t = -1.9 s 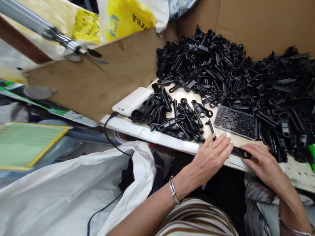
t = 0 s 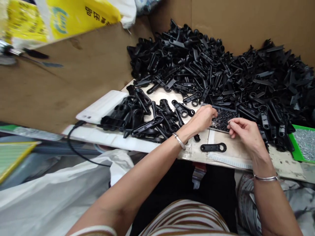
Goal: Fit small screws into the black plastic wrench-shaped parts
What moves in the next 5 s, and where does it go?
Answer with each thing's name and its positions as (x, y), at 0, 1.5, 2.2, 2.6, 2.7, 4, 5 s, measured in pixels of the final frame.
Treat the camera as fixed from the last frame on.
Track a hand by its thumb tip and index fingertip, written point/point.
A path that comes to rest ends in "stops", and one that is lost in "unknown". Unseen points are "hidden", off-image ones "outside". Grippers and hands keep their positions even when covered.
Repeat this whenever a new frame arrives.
left hand: (211, 115)/(216, 118) (224, 151)/(221, 141) (222, 152)/(220, 142) (222, 151)/(219, 142) (221, 151)/(219, 141) (216, 151)/(223, 146) (207, 152)/(216, 149)
right hand: (229, 122)/(228, 124) (224, 151)/(221, 147) (223, 152)/(221, 150) (224, 151)/(222, 148) (223, 151)/(221, 149) (224, 155)/(218, 152) (237, 158)/(236, 160)

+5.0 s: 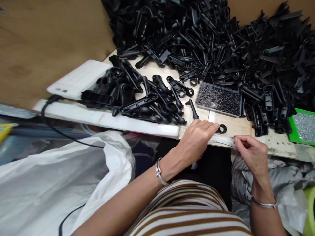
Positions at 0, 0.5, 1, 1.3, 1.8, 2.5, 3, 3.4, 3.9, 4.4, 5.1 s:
left hand: (207, 132)/(216, 130) (208, 135)/(217, 131) (209, 135)/(217, 132) (215, 130)/(220, 130) (216, 129)/(221, 131) (214, 136)/(224, 127) (213, 136)/(223, 130) (214, 138)/(222, 129) stops
right hand: (237, 139)/(235, 141) (228, 133)/(225, 137) (229, 131)/(227, 134) (232, 133)/(230, 137) (230, 134)/(228, 137) (230, 136)/(228, 139) (226, 137)/(222, 141) (228, 137)/(227, 143) (229, 140)/(227, 144) (225, 140)/(225, 145) (225, 136)/(223, 138)

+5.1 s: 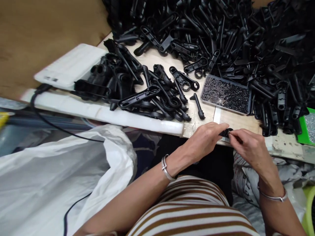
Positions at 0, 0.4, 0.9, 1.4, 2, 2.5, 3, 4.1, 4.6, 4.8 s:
black plastic wrench-shaped part: (224, 133) (224, 132) (224, 133) (224, 132) (227, 133) (231, 136) (248, 141) (217, 127) (224, 126) (221, 122)
left hand: (220, 137)/(229, 129) (220, 137)/(228, 129) (220, 137)/(228, 129) (219, 136)/(229, 129) (223, 136)/(230, 129) (226, 140)/(232, 135) (230, 143)/(236, 135) (210, 138)/(221, 133) (216, 135)/(218, 119) (215, 132)/(215, 120)
right hand: (232, 136)/(230, 138) (229, 137)/(228, 142) (231, 135)/(231, 143) (229, 135)/(228, 141) (235, 139)/(241, 126) (230, 137)/(233, 126) (250, 138)/(247, 119) unknown

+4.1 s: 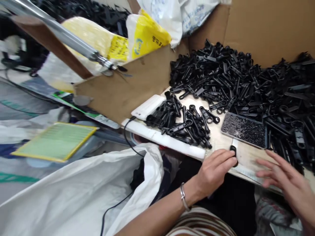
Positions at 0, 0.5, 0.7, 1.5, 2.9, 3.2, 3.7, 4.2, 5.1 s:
black plastic wrench-shaped part: (233, 156) (239, 156) (236, 152) (232, 155) (234, 155) (235, 154) (235, 154) (235, 154) (240, 155)
black plastic wrench-shaped part: (210, 115) (210, 115) (210, 115) (211, 117) (213, 126) (213, 126) (213, 126) (214, 123) (214, 127)
left hand: (227, 165)/(237, 162) (232, 164)/(233, 149) (231, 160)/(232, 150) (205, 116)/(210, 119) (221, 92)/(220, 94) (208, 97)/(207, 100) (200, 123)/(199, 128) (194, 135)/(201, 138) (230, 153)/(232, 157)

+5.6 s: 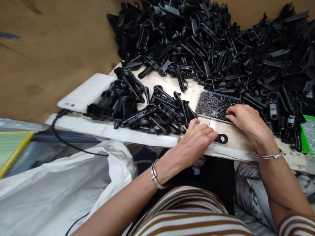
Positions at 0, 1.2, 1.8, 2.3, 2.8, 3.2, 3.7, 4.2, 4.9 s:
small screw: hidden hidden hidden hidden hidden (230, 115) (229, 116) (229, 129) (232, 142)
left hand: (210, 139)/(213, 141) (214, 144)/(213, 144) (209, 128)/(207, 133) (208, 105)/(208, 113) (202, 100)/(205, 106) (207, 102)/(210, 107) (206, 100)/(210, 101) (227, 130)/(222, 124) (234, 144)/(227, 137)
right hand: (228, 115)/(229, 119) (230, 145)/(231, 152) (235, 129)/(230, 131) (227, 113)/(225, 118) (234, 110)/(232, 116) (234, 114)/(231, 119) (232, 118)/(230, 116) (232, 132)/(231, 127) (235, 143)/(234, 139)

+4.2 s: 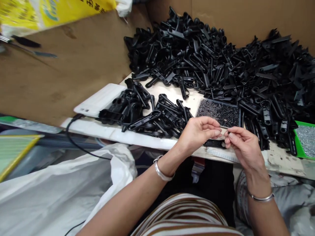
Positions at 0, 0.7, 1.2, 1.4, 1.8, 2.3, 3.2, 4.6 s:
small screw: (225, 132) (228, 144) (226, 141) (226, 142) (225, 143) (224, 142) (224, 145) hidden
left hand: (223, 133)/(219, 128) (230, 145)/(224, 140) (228, 146)/(224, 143) (226, 147)/(226, 146) (225, 148)/(225, 147) (220, 145)/(224, 143) (211, 150)/(216, 149) (208, 148)/(212, 156)
right hand: (228, 135)/(228, 131) (231, 145)/(231, 142) (227, 145)/(228, 141) (227, 145)/(228, 142) (228, 147)/(226, 147) (228, 145)/(226, 148) (228, 148)/(225, 151) (227, 149)/(222, 152)

